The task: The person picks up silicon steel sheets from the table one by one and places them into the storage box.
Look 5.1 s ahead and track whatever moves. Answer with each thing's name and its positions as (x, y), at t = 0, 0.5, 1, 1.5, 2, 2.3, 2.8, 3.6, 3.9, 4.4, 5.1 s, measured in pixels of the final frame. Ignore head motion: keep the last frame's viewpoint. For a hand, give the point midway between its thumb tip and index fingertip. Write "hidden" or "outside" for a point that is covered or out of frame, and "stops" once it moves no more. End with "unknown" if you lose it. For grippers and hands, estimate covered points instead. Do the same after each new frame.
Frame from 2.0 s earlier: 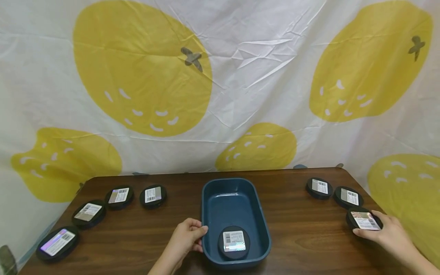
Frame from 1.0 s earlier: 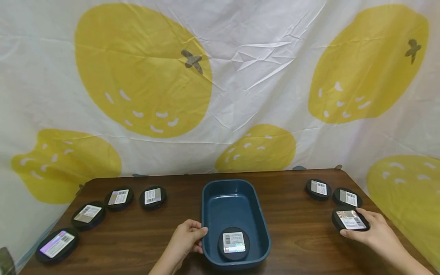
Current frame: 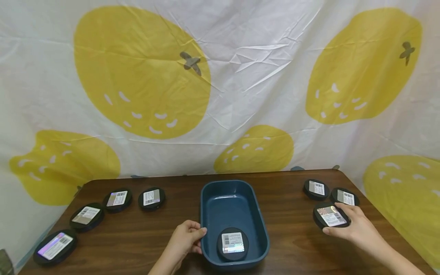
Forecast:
black disc with barcode label: (331, 217) (323, 216) (313, 214) (306, 212) (294, 210) (287, 210) (274, 212) (252, 220) (247, 223) (236, 230) (231, 238)
right hand: (319, 210) (311, 209) (301, 207) (294, 206) (282, 204) (276, 204) (265, 207) (245, 214) (240, 217) (232, 223) (227, 232)

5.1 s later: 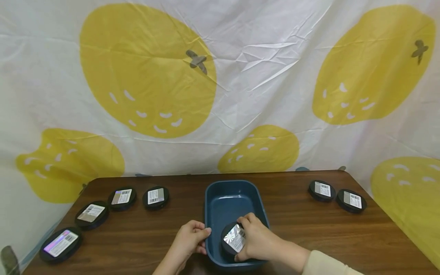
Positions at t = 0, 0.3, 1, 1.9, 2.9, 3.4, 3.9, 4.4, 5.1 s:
right hand: (231, 233) (231, 234) (232, 234) (232, 234) (230, 229) (233, 222) (244, 218) (252, 216) (262, 211)

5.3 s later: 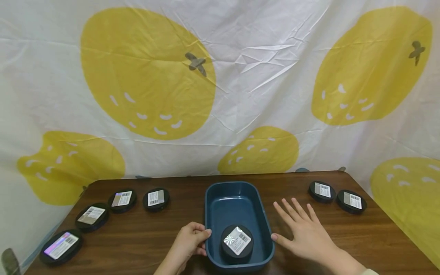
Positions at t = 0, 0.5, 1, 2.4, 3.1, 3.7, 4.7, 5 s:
right hand: (265, 212) (271, 214) (277, 215) (305, 210) (316, 208) (328, 202) (338, 193) (340, 192)

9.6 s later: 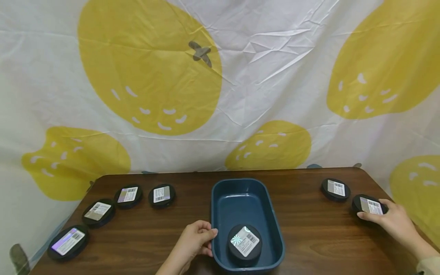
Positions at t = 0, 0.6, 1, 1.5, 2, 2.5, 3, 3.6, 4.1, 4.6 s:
black disc with barcode label: (370, 207) (368, 209) (366, 210) (364, 210) (364, 209) (364, 209) (359, 208) (351, 206) (345, 205) (341, 206)
right hand: (356, 201) (354, 202) (352, 203) (350, 202) (350, 202) (350, 200) (344, 200) (336, 200) (331, 199) (327, 200)

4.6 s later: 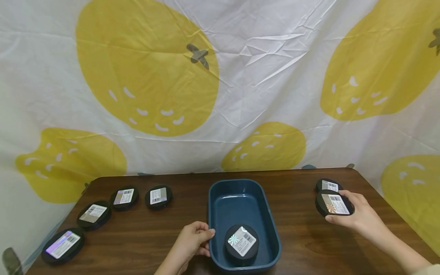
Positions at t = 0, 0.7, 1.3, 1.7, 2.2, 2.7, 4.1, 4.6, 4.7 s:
black disc with barcode label: (335, 205) (325, 205) (317, 207) (314, 209) (308, 209) (300, 210) (283, 214) (269, 219) (268, 221)
right hand: (321, 199) (312, 200) (304, 202) (300, 204) (295, 204) (288, 205) (272, 208) (260, 213) (259, 214)

